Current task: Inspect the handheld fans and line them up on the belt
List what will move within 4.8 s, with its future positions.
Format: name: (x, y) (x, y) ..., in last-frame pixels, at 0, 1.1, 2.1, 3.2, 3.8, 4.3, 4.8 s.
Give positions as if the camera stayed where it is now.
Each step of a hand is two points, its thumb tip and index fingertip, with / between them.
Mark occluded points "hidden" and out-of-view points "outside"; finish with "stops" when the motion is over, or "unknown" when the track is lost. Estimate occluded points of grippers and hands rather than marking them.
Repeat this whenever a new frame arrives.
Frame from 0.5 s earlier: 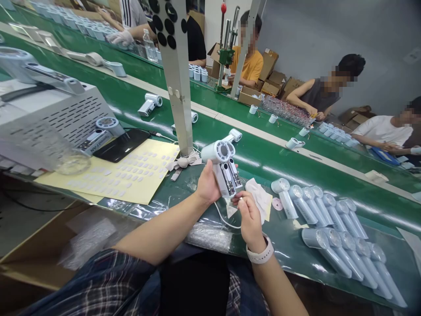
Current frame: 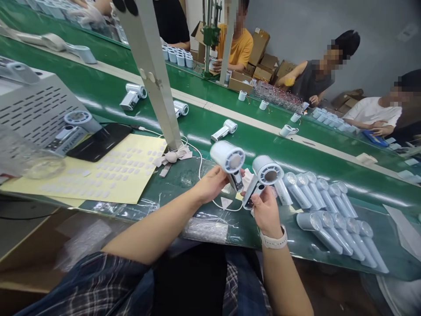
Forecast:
light blue handheld fan: (232, 164) (236, 172) (235, 173) (239, 181) (231, 176) (241, 185) (240, 185)
light blue handheld fan: (262, 179) (265, 184) (261, 188) (259, 188) (262, 193) stops
left hand: (227, 169)/(235, 173) (239, 189)/(240, 177) (241, 183)/(238, 177) (236, 190)/(240, 176) (231, 176)/(237, 175) (235, 191)/(243, 176) (234, 192)/(238, 180)
right hand: (253, 192)/(250, 181) (256, 197)/(255, 187) (257, 196)/(254, 189) (270, 187)/(260, 184) (271, 190)/(259, 188) (275, 190)/(268, 184) (268, 191)/(262, 186)

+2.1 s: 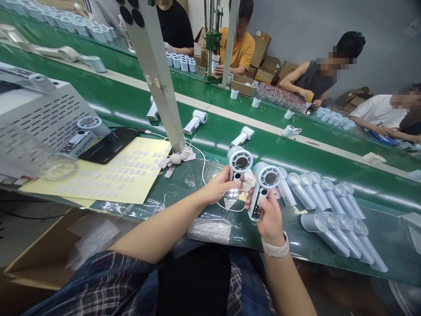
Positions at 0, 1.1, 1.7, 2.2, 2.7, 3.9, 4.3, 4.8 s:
light blue handheld fan: (237, 173) (242, 181) (234, 176) (244, 184) (243, 184) (217, 168) (215, 172) (285, 223)
light blue handheld fan: (264, 187) (261, 187) (264, 192) (267, 192) (266, 195) (315, 216) (355, 220) (298, 242)
left hand: (244, 183)/(241, 177) (239, 190)/(243, 176) (234, 176)/(240, 176) (238, 191)/(246, 176) (237, 191)/(241, 180) (212, 190)/(201, 154) (217, 170)/(205, 155) (279, 218)/(279, 190)
right hand: (260, 196)/(257, 189) (273, 187)/(263, 184) (274, 190)/(262, 188) (279, 190)/(271, 184) (271, 191)/(265, 186) (301, 225)/(311, 198) (311, 222)/(323, 194) (279, 249)/(271, 201)

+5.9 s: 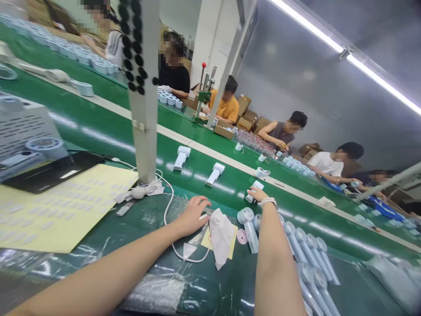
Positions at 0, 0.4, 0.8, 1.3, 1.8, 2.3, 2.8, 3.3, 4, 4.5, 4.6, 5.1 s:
light blue handheld fan: (214, 174) (215, 170) (191, 194) (190, 200) (177, 197) (176, 198) (168, 199) (179, 195) (209, 208) (210, 209) (207, 210) (206, 207)
light blue handheld fan: (255, 190) (227, 172) (209, 187) (208, 199) (197, 195) (195, 193) (194, 192) (194, 192) (242, 230) (235, 226) (236, 227) (233, 231)
white charging cable: (177, 254) (177, 254) (177, 254) (178, 255) (171, 260) (161, 264) (169, 254) (178, 257) (170, 211) stops
left hand: (206, 216)/(210, 207) (208, 216)/(211, 207) (196, 184)/(207, 192) (188, 184)/(204, 197) (174, 185)/(195, 198) (174, 191)/(195, 201) (167, 189)/(191, 201) (178, 186)/(197, 191) (211, 224)/(211, 207) (212, 224)/(216, 210) (212, 225)/(214, 209) (211, 217)/(209, 207)
right hand: (248, 190)/(251, 188) (214, 178)/(219, 176) (198, 204)/(202, 201) (212, 228)/(215, 230) (195, 232)/(192, 238) (192, 225)/(188, 239) (198, 224)/(194, 239) (210, 229)/(204, 232) (233, 240)/(233, 232) (227, 238)/(227, 229) (228, 239)/(227, 231) (227, 239)/(227, 233)

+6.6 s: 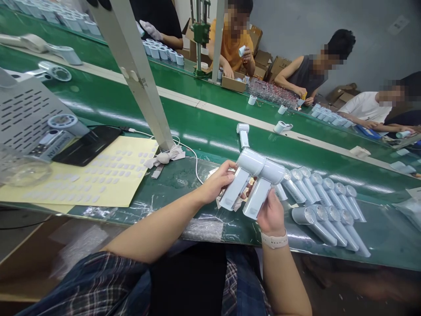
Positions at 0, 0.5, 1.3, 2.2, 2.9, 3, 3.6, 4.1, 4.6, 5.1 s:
light blue handheld fan: (241, 176) (236, 181) (246, 181) (247, 183) (235, 191) (142, 247) (219, 190) (250, 207) (344, 213) (359, 235)
light blue handheld fan: (264, 185) (267, 188) (273, 191) (269, 192) (262, 211) (261, 212) (260, 212) (259, 213) (357, 220) (372, 235)
left hand: (236, 175)/(237, 171) (239, 195)/(246, 181) (242, 188)/(243, 174) (246, 194)/(247, 176) (237, 217)/(239, 181) (221, 209)/(219, 166) (218, 180)/(197, 143) (267, 204)/(255, 176) (242, 188)/(243, 174) (228, 173)/(227, 170)
right hand: (272, 185)/(256, 181) (274, 186)/(263, 182) (281, 190)/(274, 181) (266, 195)/(270, 183) (253, 223)/(275, 194) unknown

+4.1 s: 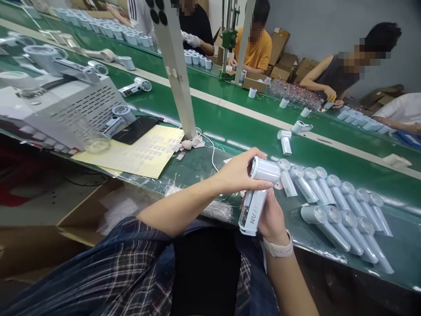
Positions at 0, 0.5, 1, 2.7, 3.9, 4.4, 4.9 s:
light blue handheld fan: (258, 190) (364, 220) (386, 255) hidden (340, 200) stops
light blue handheld fan: (266, 200) (380, 231) (403, 259) hidden (385, 232) hidden hidden
light blue handheld fan: (285, 141) (285, 141) (285, 141) (232, 160) (224, 143) (223, 147) (224, 148)
light blue handheld fan: (135, 86) (135, 86) (135, 86) (135, 86) (222, 128) stops
white charging cable: (213, 158) (213, 158) (213, 158) (213, 158) (226, 192) (216, 192) (215, 192)
left hand: (274, 187)/(265, 163) (252, 177)/(255, 165) (242, 164)/(241, 161) (235, 143)/(237, 150) (203, 130)/(225, 140) (194, 132)/(222, 146) (198, 135)/(224, 149)
right hand: (270, 187)/(259, 172) (352, 232)/(395, 215) (388, 244)/(406, 240) unknown

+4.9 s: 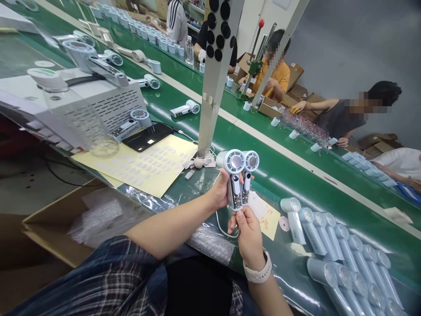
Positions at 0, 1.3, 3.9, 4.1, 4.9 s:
light blue handheld fan: (235, 175) (235, 183) hidden hidden (233, 168)
light blue handheld fan: (249, 173) (254, 180) hidden hidden (241, 173)
white charging cable: (220, 228) (219, 235) (167, 157) stops
clear plastic bottle: (91, 128) (91, 128) (98, 175) (226, 214) (256, 286)
left hand: (221, 170)/(241, 184) (218, 183)/(241, 198) unknown
right hand: (239, 210)/(233, 218) (232, 218)/(227, 223) (74, 161)/(106, 144) (245, 196)/(217, 190) (266, 243)/(238, 253)

